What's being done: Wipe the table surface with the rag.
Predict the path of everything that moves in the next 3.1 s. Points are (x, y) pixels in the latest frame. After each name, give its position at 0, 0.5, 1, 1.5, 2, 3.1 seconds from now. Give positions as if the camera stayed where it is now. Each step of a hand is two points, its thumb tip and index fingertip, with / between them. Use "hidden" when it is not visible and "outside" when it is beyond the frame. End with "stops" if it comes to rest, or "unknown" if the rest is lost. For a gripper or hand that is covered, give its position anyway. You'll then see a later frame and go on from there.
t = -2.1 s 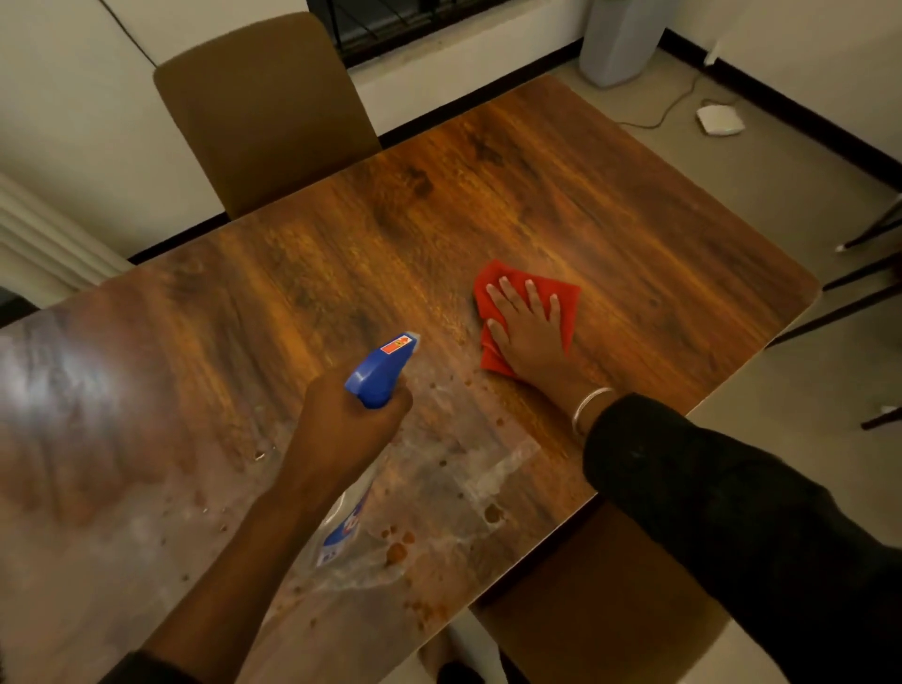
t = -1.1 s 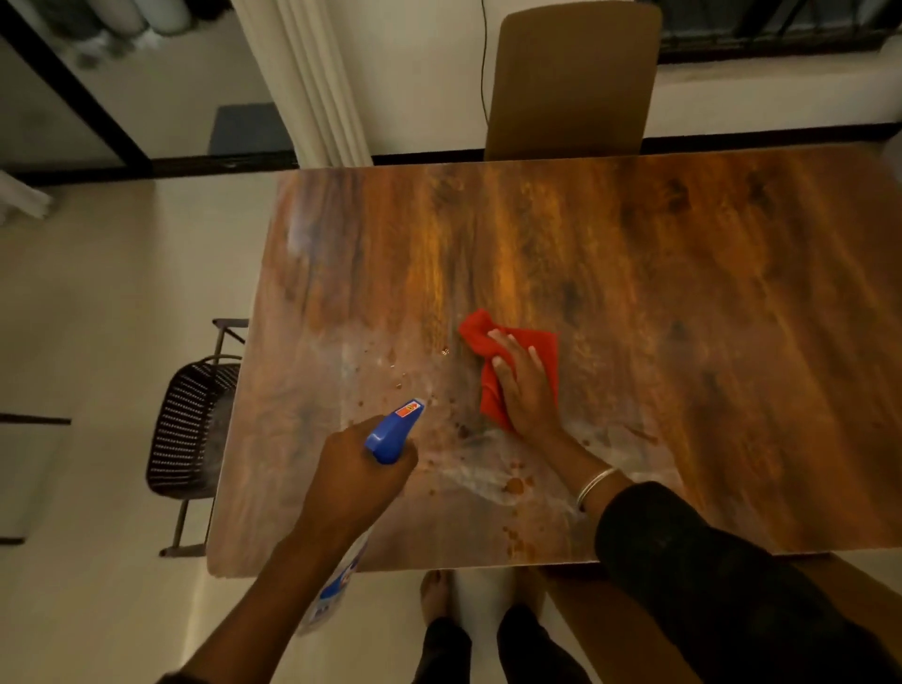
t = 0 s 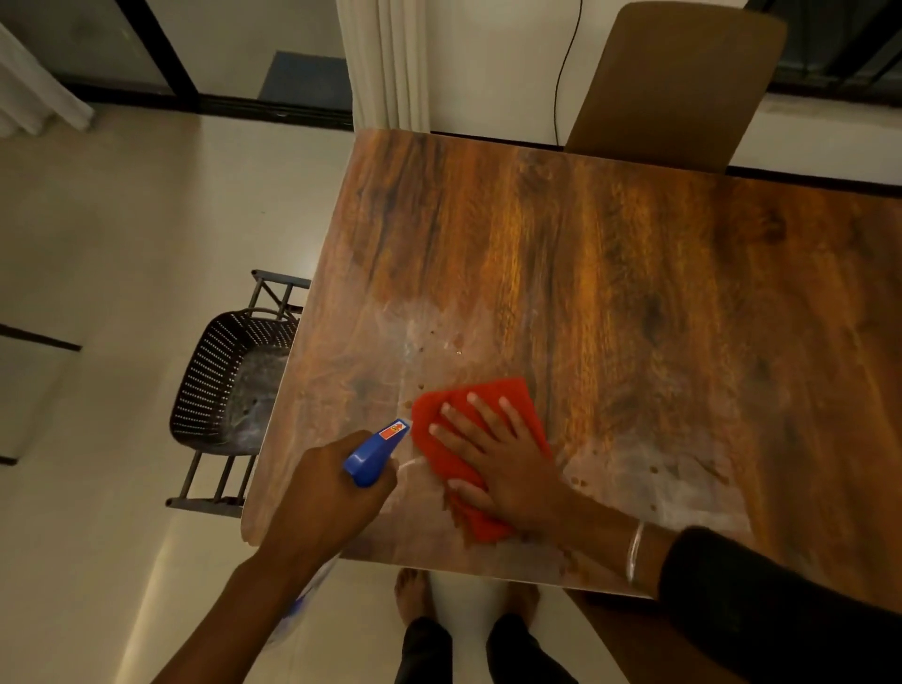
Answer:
red cleaning rag: (481, 448) (443, 485) (447, 318) (392, 393) (314, 541) (336, 303)
clear spray bottle with blue nozzle: (338, 522) (283, 517) (235, 523) (208, 499) (164, 494) (158, 417)
left hand: (390, 465)/(387, 466) (341, 450)/(333, 454) (298, 448)/(286, 459) (269, 423)/(257, 436) (223, 421)/(210, 435) (214, 359)/(198, 364)
right hand: (452, 480)/(440, 424) (406, 525)/(401, 456) (402, 334)/(416, 289) (359, 409)/(355, 361) (276, 604)/(253, 541) (298, 306)/(298, 266)

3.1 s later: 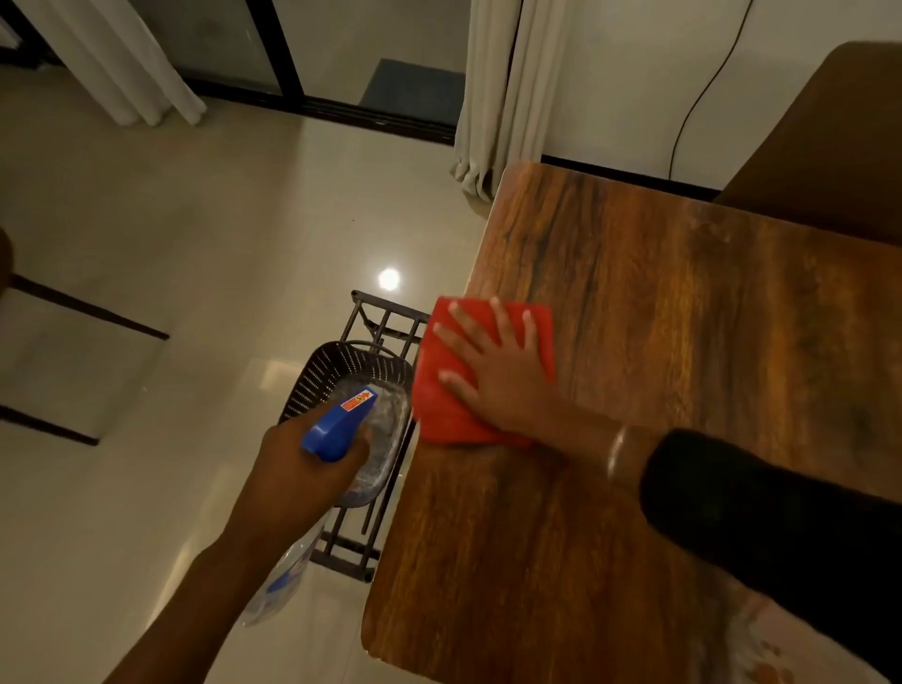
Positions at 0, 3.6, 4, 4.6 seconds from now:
red cleaning rag: (482, 369) hidden outside outside
clear spray bottle with blue nozzle: (306, 511) hidden outside outside

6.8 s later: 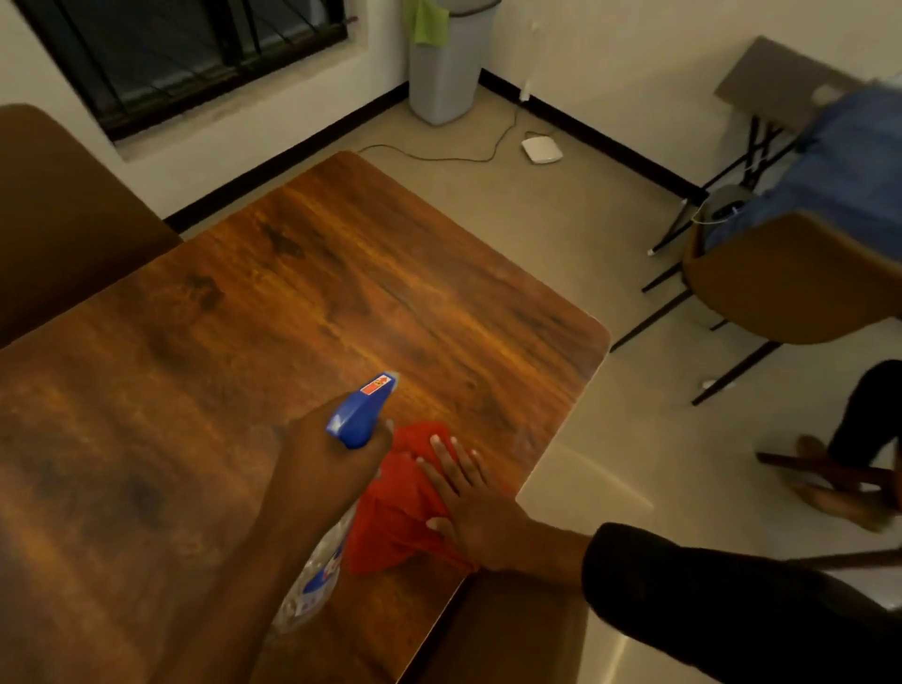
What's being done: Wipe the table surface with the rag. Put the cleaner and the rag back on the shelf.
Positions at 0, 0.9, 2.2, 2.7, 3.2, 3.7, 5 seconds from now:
red cleaning rag: (406, 501) (476, 268) (205, 197) hidden hidden hidden outside
clear spray bottle with blue nozzle: (330, 515) (365, 406) outside hidden hidden hidden outside
left hand: (385, 430)/(371, 445) (412, 340)/(407, 347) outside unknown
right hand: (424, 514)/(424, 455) (464, 268)/(482, 248) (181, 77)/(132, 74) unknown

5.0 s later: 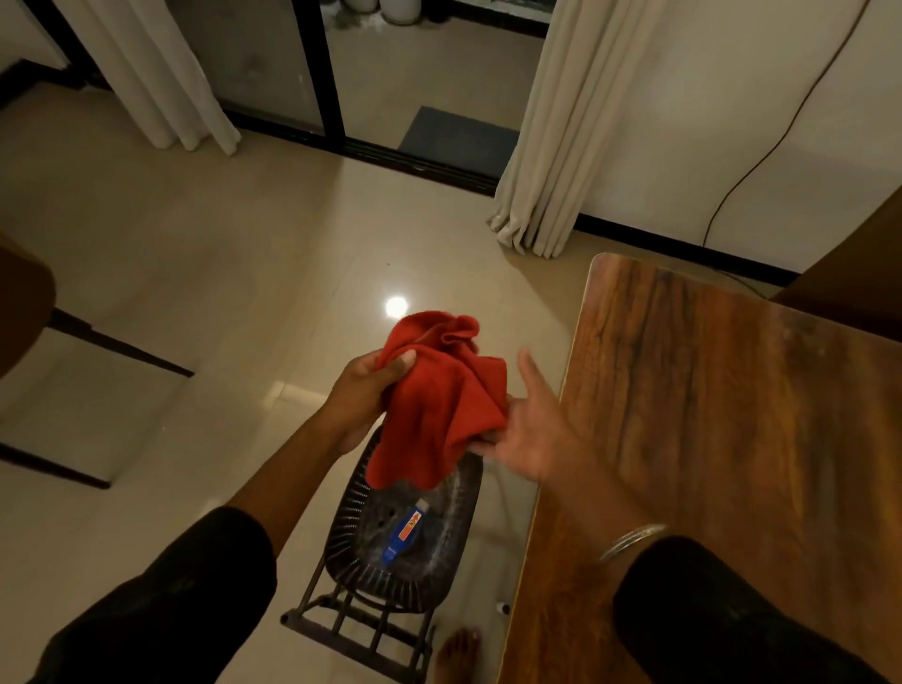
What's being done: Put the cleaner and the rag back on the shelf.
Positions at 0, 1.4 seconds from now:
red cleaning rag: (435, 398) (432, 438)
left hand: (414, 359)/(422, 355) (414, 449)/(407, 419)
right hand: (511, 349)/(467, 388) (442, 482)/(462, 416)

